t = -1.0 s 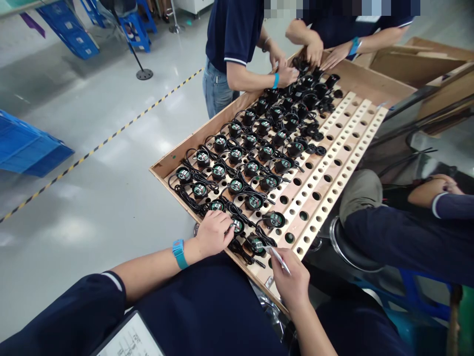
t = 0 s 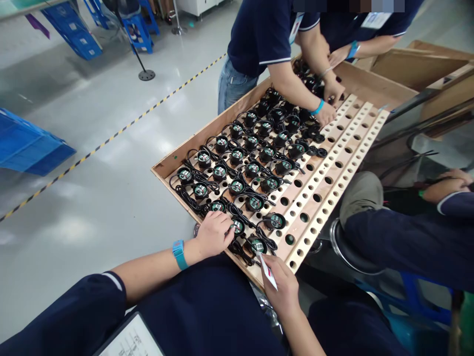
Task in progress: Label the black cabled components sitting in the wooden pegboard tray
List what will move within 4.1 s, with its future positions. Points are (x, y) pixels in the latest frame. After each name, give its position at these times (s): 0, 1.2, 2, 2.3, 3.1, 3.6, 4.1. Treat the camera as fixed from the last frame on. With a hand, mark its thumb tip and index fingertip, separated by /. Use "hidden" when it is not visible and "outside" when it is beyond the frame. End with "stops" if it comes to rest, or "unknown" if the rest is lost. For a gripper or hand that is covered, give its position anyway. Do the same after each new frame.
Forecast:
white glue tube: (267, 272) (296, 225) (308, 227) (299, 226) (299, 221) (303, 238) (311, 238)
left hand: (234, 228)/(233, 228) (273, 239)/(272, 232) (273, 241)/(270, 234) (274, 241)/(271, 233) (273, 241)/(269, 234) (273, 241)/(271, 233) (271, 232)/(269, 224)
right hand: (264, 268)/(259, 257) (287, 220)/(286, 223) (296, 220)/(296, 220) (291, 220)/(291, 224) (292, 217)/(290, 220) (293, 231)/(292, 232) (300, 231)/(301, 229)

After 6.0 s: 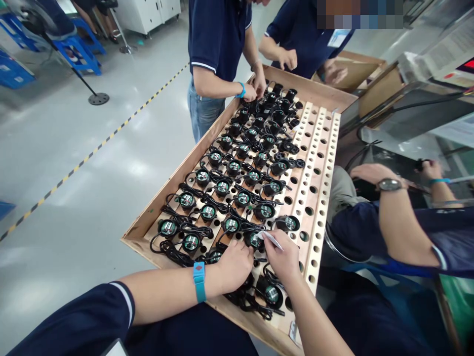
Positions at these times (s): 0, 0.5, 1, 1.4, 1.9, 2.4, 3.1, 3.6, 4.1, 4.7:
white glue tube: (272, 240) (279, 245) (276, 245) (275, 244) (297, 266) (275, 257) (349, 258) (313, 228) (311, 225) (318, 227)
left hand: (246, 257)/(250, 250) (245, 256)/(251, 249) (245, 257)/(251, 249) (246, 258)/(251, 250) (249, 239)/(249, 242) (244, 236)/(245, 239) (170, 193)/(159, 177) (276, 242)/(287, 230) (289, 259)/(289, 234) (289, 269)/(290, 235)
right hand: (265, 236)/(264, 237) (271, 238)/(270, 241) (270, 240)/(267, 241) (269, 239)/(267, 241) (283, 255)/(283, 254) (267, 250)/(266, 250) (329, 244)/(323, 251) (306, 222)/(304, 228) (304, 220)/(302, 225) (311, 221)/(310, 228)

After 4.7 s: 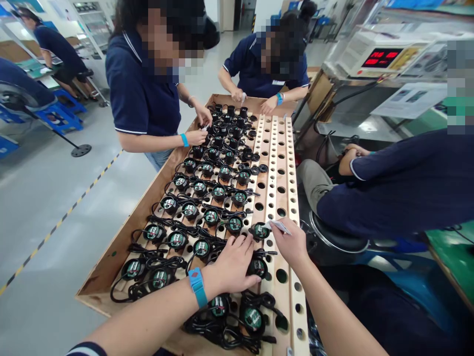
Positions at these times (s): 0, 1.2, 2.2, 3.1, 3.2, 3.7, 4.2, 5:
white glue tube: (281, 227) (288, 239) (311, 230) (246, 219) (245, 219) (252, 218) (249, 216) (255, 227)
left hand: (262, 281)/(257, 242) (261, 280)/(255, 241) (232, 235)/(228, 222) (231, 244)/(234, 233) (231, 245)/(234, 234) (230, 245)/(233, 232) (230, 245)/(233, 232) (228, 241)/(231, 233)
right hand: (272, 223)/(275, 230) (279, 234)/(280, 238) (290, 223)/(290, 227) (238, 217)/(241, 221) (237, 216)/(240, 220) (243, 217)/(247, 221) (241, 214)/(244, 219) (245, 225)/(247, 229)

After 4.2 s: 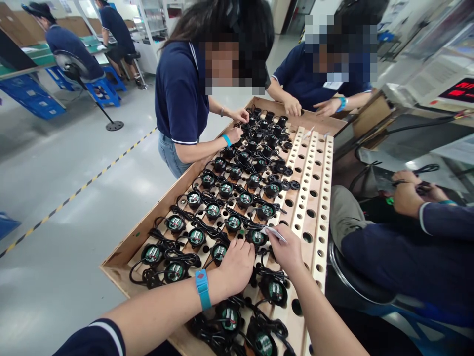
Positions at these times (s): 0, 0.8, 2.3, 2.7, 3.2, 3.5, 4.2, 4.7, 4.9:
white glue tube: (276, 234) (283, 249) (282, 206) (280, 205) (287, 204) (288, 208) (287, 204) (291, 214) (286, 214)
left hand: (249, 259)/(253, 246) (248, 254)/(251, 246) (271, 243)/(261, 219) (271, 243)/(261, 218) (271, 244)/(261, 219) (274, 249)/(263, 222) (275, 249)/(264, 222) (269, 238)/(259, 214) (266, 239)/(256, 215)
right hand: (267, 230)/(269, 235) (272, 243)/(273, 248) (275, 204)/(275, 206) (274, 204)/(275, 208) (279, 202)/(281, 205) (280, 206)/(281, 209) (280, 202)/(282, 206) (283, 210)/(284, 216) (278, 211)/(282, 218)

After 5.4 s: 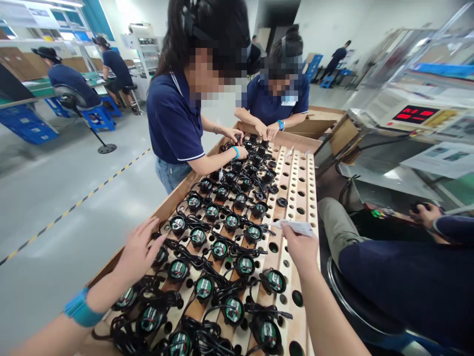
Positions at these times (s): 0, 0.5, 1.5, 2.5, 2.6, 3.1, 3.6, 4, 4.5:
white glue tube: (297, 228) (308, 216) (274, 200) (271, 197) (272, 197) (274, 199) (276, 197) (286, 204) (275, 206)
left hand: (164, 239)/(162, 220) (260, 225)/(259, 212) (274, 235)/(263, 218) (276, 237)/(262, 218) (276, 237)/(262, 218) (275, 238)/(262, 219) (276, 238)/(261, 218) (274, 235)/(261, 214) (273, 235)/(259, 210)
right hand: (282, 222)/(283, 227) (294, 209)/(293, 216) (268, 200)/(268, 201) (267, 197)/(268, 201) (269, 197)/(270, 201) (269, 201)/(271, 204) (270, 198)/(272, 202) (279, 202)/(279, 203) (270, 205)/(272, 210)

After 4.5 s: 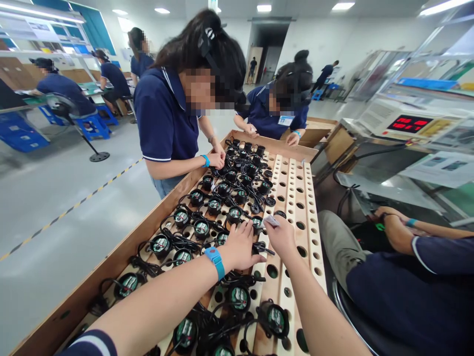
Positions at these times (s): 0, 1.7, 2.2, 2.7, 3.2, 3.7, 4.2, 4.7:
white glue tube: (272, 222) outside outside outside (61, 149) (119, 125) (160, 122) (192, 119)
left hand: (269, 258)/(254, 227) outside unknown
right hand: (265, 221)/(269, 226) outside outside outside (51, 147)/(61, 162) (122, 127)/(122, 130) (163, 127)/(163, 122) (194, 124)/(197, 123)

